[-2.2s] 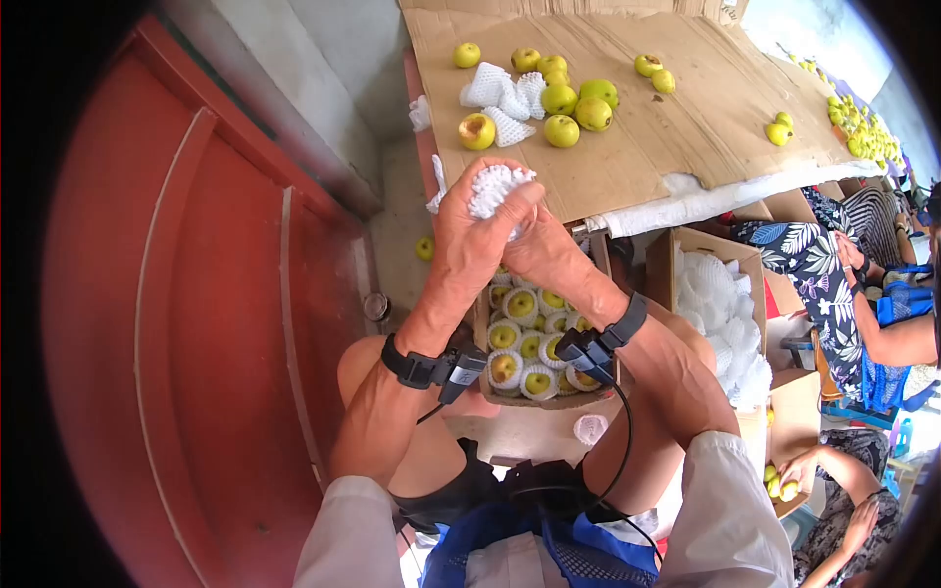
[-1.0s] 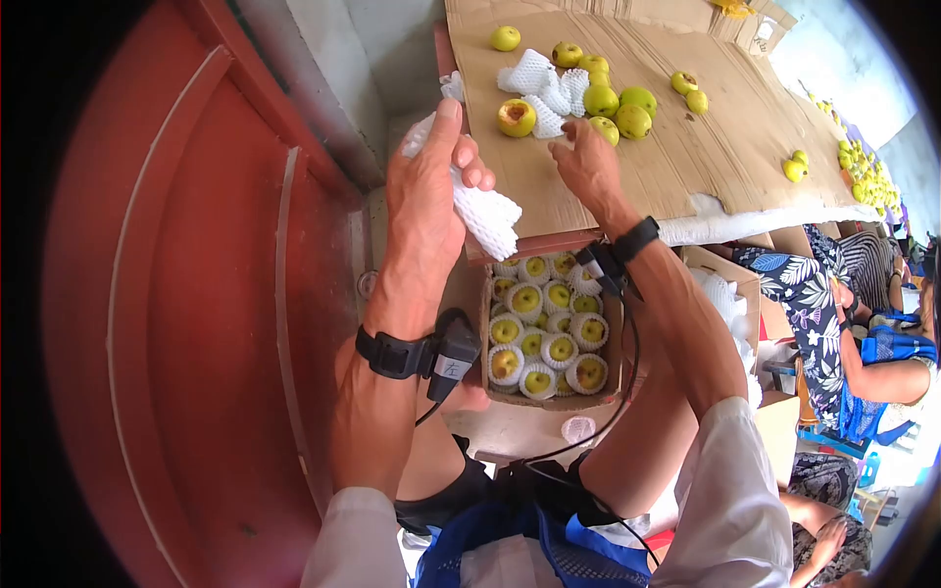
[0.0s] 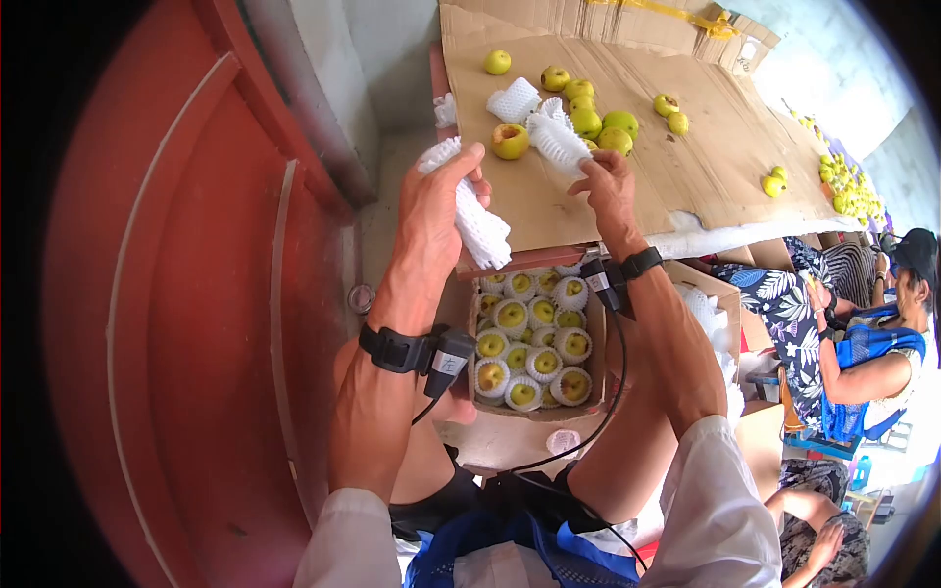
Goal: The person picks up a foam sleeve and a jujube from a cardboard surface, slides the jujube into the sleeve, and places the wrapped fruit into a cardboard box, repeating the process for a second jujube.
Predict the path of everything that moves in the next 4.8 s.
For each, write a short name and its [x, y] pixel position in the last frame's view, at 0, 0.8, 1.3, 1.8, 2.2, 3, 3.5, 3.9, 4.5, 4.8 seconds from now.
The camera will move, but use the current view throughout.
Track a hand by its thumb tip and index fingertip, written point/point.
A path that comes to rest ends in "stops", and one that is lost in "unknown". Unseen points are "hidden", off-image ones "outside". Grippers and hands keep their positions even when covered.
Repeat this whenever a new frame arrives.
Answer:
bundle of white foam sleeves: [465, 203] [495, 208] [502, 219] [500, 209] [502, 217] [530, 221] [508, 222] [480, 210] [520, 217] [498, 219]
white foam net sleeve: [560, 146] [547, 173] [546, 172] [534, 180] [544, 185] [574, 194] [558, 192] [534, 188] [556, 217] [575, 199]
left hand: [478, 148]/[473, 161] [519, 157]/[511, 153] [533, 172]/[522, 163] [535, 176]/[514, 161] [536, 178]/[522, 164] [571, 207]/[551, 183] [532, 176]/[530, 168] [499, 166]/[496, 160] [553, 203]/[533, 176] [531, 178]/[498, 163]
right hand: [588, 162]/[589, 158] [578, 200]/[561, 190] [585, 197]/[578, 189] [550, 203]/[569, 174] [577, 200]/[571, 182] [612, 191]/[604, 186] [610, 178]/[616, 160] [586, 207]/[586, 170] [564, 232]/[569, 200] [598, 200]/[588, 187]

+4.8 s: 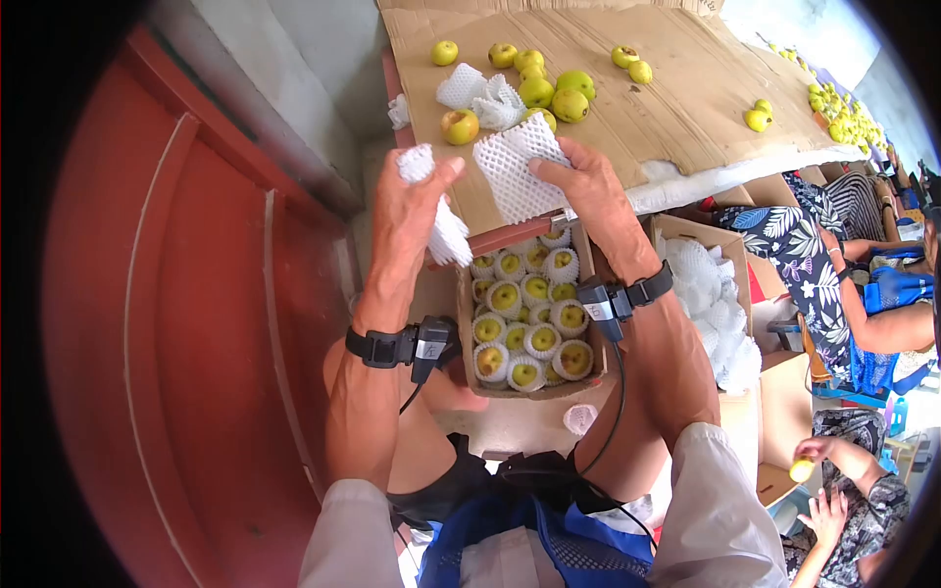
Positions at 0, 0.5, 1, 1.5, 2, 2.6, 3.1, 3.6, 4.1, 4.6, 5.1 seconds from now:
bundle of white foam sleeves: [435, 206] [457, 203] [456, 208] [434, 201] [451, 203] [444, 193] [458, 192] [476, 198] [474, 195] [421, 195] [382, 201]
white foam net sleeve: [522, 169] [496, 183] [484, 175] [478, 178] [493, 173] [480, 194] hidden hidden hidden hidden hidden
left hand: [456, 159]/[428, 152] [482, 168]/[454, 156] [476, 160]/[466, 154] [450, 156]/[435, 150] [463, 154]/[458, 145] [456, 144]/[445, 136] [480, 161]/[463, 152] [507, 190]/[503, 169] [512, 191]/[487, 184] [420, 145]/[435, 189] [365, 131]/[370, 170]
right hand: [536, 164]/[528, 153] [509, 183]/[518, 161] [513, 198]/[500, 174] [509, 174]/[505, 160] [500, 181]/[515, 165] [470, 208]/[486, 173] [453, 261]/[447, 237] [456, 250]/[455, 237] [448, 260]/[450, 245] [444, 240]/[453, 227] [435, 270]/[439, 207]

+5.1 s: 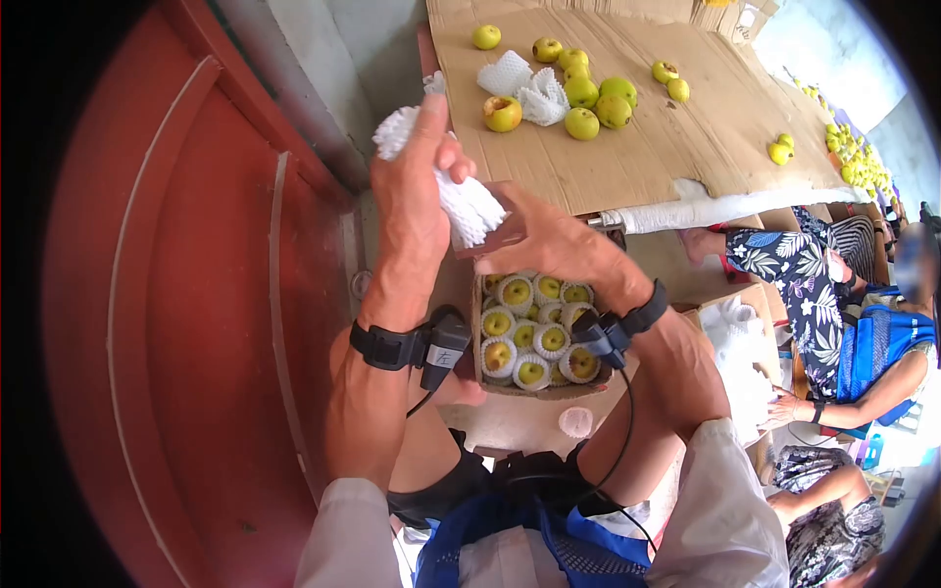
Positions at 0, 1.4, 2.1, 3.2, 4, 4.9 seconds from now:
bundle of white foam sleeves: [444, 178] [489, 181] [502, 188] [495, 198] [488, 189] [524, 176]
white foam net sleeve: [543, 98] [543, 118] [550, 142] [542, 160] [547, 159] [559, 212]
left hand: [437, 98]/[435, 142] [522, 133]/[511, 120] [525, 158]/[520, 134] [506, 164]/[511, 150] [494, 158]/[491, 139] [538, 183]/[535, 151]
right hand: [483, 260]/[487, 194] [561, 135]/[562, 139] [591, 150]/[574, 151] [604, 156]/[577, 164] [633, 141]/[586, 143] [585, 194]/[563, 198]

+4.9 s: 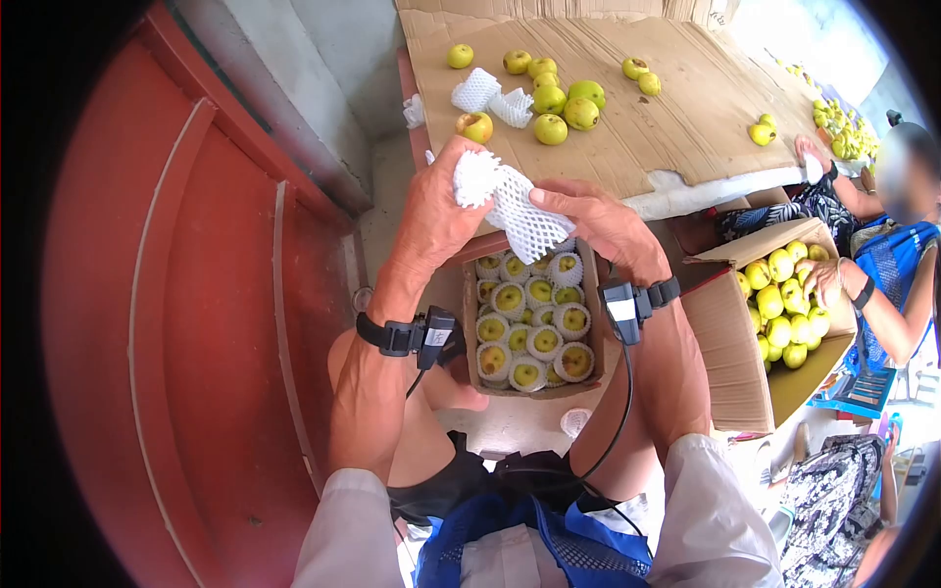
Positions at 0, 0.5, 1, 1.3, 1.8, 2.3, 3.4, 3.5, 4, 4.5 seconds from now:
bundle of white foam sleeves: [476, 184] [473, 186] [466, 202] [471, 202] [480, 200] [487, 193] [487, 204] [490, 206] [505, 208] [538, 250]
white foam net sleeve: [529, 215] [533, 199] [522, 187] [526, 175] [523, 184] [516, 180] [509, 199] [514, 201] hidden hidden
left hand: [490, 188]/[484, 159] [488, 193]/[483, 163] [493, 177]/[488, 153] [496, 180]/[493, 151] [512, 186]/[507, 155] [510, 172]/[504, 146] [499, 168]/[502, 150] [509, 171]/[507, 152] [513, 195]/[482, 132] [514, 236]/[567, 187]
right hand: [537, 193]/[524, 200] [535, 192]/[523, 182] [535, 179]/[521, 156] [556, 159]/[527, 148] [541, 174]/[522, 148] [516, 195]/[502, 178] [530, 214]/[498, 187] [532, 211]/[493, 185] [500, 245]/[487, 235] [522, 259]/[517, 260]

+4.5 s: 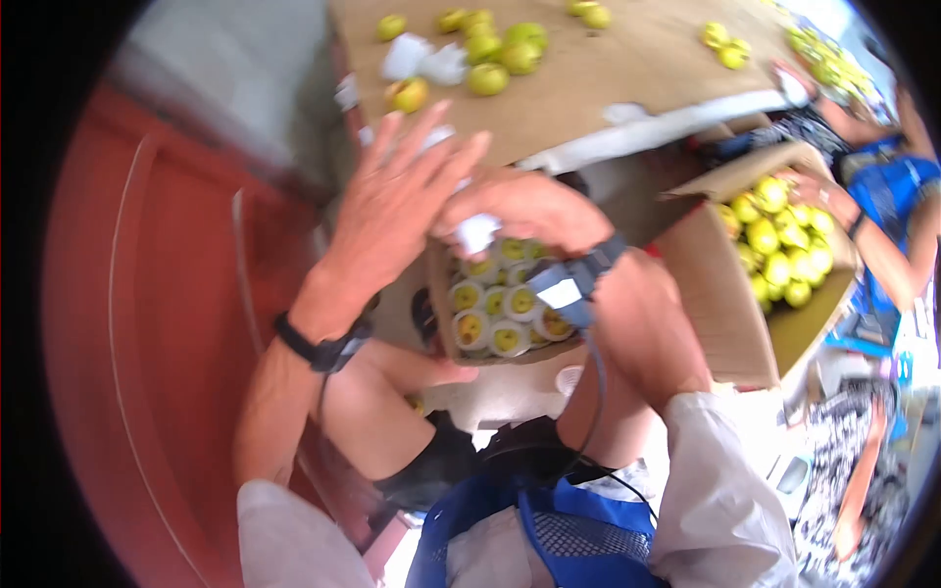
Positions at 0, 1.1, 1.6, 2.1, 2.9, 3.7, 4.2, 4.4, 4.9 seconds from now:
bundle of white foam sleeves: [465, 213] outside outside outside outside outside outside outside outside
left hand: [436, 202]/[480, 136] outside [583, 571]/[585, 579] [622, 577]/outside outside/[603, 580] outside [669, 585]/outside outside outside
right hand: [446, 226]/[444, 228] outside/[650, 579] [642, 578]/[642, 557] [643, 576]/[640, 543] [666, 587]/[685, 583] outside outside outside [628, 585]/outside

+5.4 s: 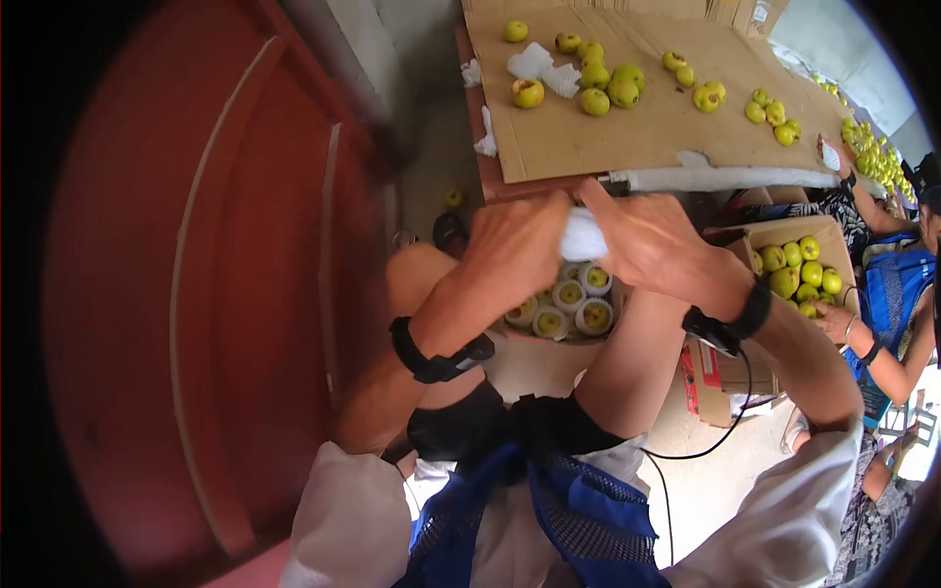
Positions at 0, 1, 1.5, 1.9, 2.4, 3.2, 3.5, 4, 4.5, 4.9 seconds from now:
bundle of white foam sleeves: [582, 235] [561, 116] [572, 109] [559, 94] stops
flattened white foam sleeves: hidden hidden [541, 111] [491, 92] [442, 86] [437, 84] [460, 81] [485, 78] [506, 79] [526, 81]
left hand: [542, 235]/[552, 213] [558, 113]/[557, 119] [546, 120]/[531, 111] [496, 93]/[483, 92] [447, 86]/[438, 87] [444, 83]/[432, 79] [469, 81]/[460, 78] [498, 82]/[490, 75] [517, 82]/[507, 70] [547, 90]/[534, 70]
right hand: [605, 238]/[596, 202] [554, 128]/[570, 123] [564, 124]/[595, 110] [552, 112]/[577, 99] [556, 109]/[580, 95] [556, 110]/[558, 106] [450, 188]/[448, 173] [424, 343]/[437, 298] [507, 262]/[440, 215] [545, 85]/[558, 80]

